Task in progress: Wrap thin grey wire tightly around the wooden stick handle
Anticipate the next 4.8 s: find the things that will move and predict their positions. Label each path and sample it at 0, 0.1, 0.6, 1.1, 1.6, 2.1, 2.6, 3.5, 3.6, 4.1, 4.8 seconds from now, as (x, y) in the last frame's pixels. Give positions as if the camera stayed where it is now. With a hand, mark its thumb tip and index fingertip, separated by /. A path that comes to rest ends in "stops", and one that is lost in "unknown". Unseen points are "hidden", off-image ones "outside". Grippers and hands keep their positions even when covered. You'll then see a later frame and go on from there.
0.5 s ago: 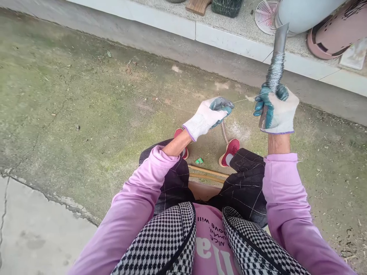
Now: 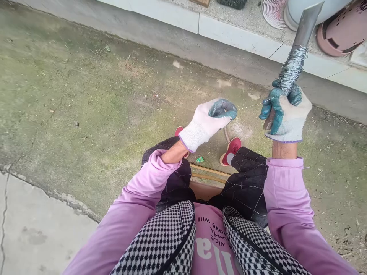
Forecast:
wooden stick wound with grey wire: (291, 70) (285, 72) (278, 85) (289, 104) (284, 99) (279, 93) (267, 93) (295, 88) (284, 87) (272, 85) (273, 83)
thin grey wire strand: (249, 106) (248, 107) (243, 117) (243, 120) (238, 125) (242, 122) (243, 120) (246, 118) (242, 116) (239, 101) (241, 106)
left hand: (231, 115)/(231, 112) (233, 113)/(231, 112) (238, 106)/(233, 117) (242, 105)/(234, 121) (246, 108)/(229, 124) (239, 125)/(238, 124) (237, 123)/(236, 123) (237, 124)/(238, 123) (234, 122)/(235, 120) (218, 109)/(216, 107) (221, 114)/(220, 112)
right hand: (269, 93)/(275, 91) (265, 96)/(269, 91) (243, 122)/(251, 105) (242, 124)/(253, 116) unknown

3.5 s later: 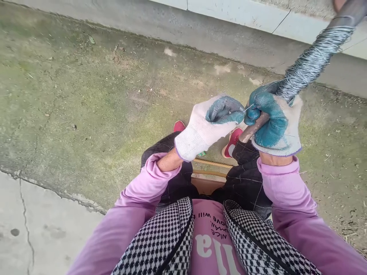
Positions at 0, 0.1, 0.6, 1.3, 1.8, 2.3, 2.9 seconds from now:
wooden stick wound with grey wire: (307, 67) (293, 67) (277, 66) (277, 64) (245, 107) (221, 139) (240, 98)
thin grey wire strand: (247, 109) (242, 107) (238, 89) (241, 95) hidden hidden hidden
left hand: (237, 117)/(237, 116) (233, 114)/(234, 112) (214, 101)/(211, 98) (219, 106)/(217, 103) (217, 103)/(214, 103) (220, 107)/(217, 108) (244, 102)/(235, 111)
right hand: (252, 97)/(247, 106) (248, 93)/(247, 104) (260, 85)/(262, 83) (265, 76)/(267, 77) unknown

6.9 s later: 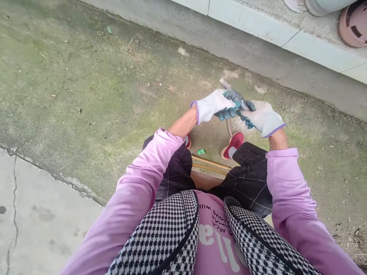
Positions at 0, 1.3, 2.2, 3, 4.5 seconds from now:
wooden stick wound with grey wire: (236, 98) hidden (289, 64) (291, 65) (266, 75)
thin grey wire strand: hidden hidden (248, 76) (229, 100) (234, 94)
left hand: (236, 107)/(238, 108) (230, 91)/(231, 98) (235, 95)/(229, 105) (228, 102)/(232, 91) (231, 87)/(225, 93)

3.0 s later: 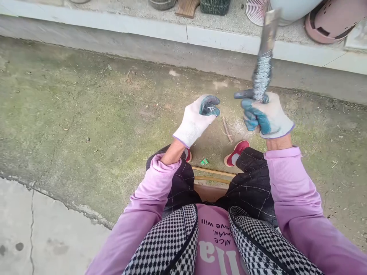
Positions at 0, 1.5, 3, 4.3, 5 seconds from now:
wooden stick wound with grey wire: (262, 75) (243, 86) (231, 100) (242, 97) (307, 75)
thin grey wire strand: (217, 112) (219, 106) (219, 116) (213, 108) (225, 101)
left hand: (216, 114)/(217, 103) (216, 100)/(212, 106) (217, 108)/(215, 102) (202, 88)/(201, 96) (188, 86)/(184, 96)
right hand: (236, 102)/(237, 99) (221, 109)/(228, 110) (217, 117)/(227, 112) (223, 122)/(235, 118) (277, 86)/(283, 92)

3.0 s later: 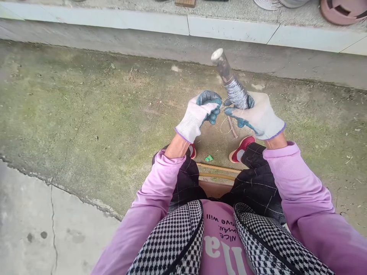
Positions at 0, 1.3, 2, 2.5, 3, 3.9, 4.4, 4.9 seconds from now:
wooden stick wound with grey wire: (236, 93) (248, 90) (322, 62) (344, 74) (308, 75) (295, 72) (294, 96) (325, 113)
thin grey wire strand: (224, 111) (217, 103) (229, 94) (233, 93) (230, 87) (252, 109) (242, 126) (231, 157)
left hand: (221, 103)/(219, 97) (205, 82)/(204, 90) (190, 80)/(187, 91) (171, 82)/(174, 82) (180, 104)/(181, 100) (238, 120)/(240, 124) (226, 138)/(224, 138) (220, 175)/(215, 173)
right hand: (221, 113)/(231, 107) (228, 117)/(240, 113) (287, 77)/(293, 82) (314, 78)/(320, 88) (286, 91)/(290, 89) (268, 84)/(279, 86) (277, 108)/(281, 106) (299, 121)/(306, 119)

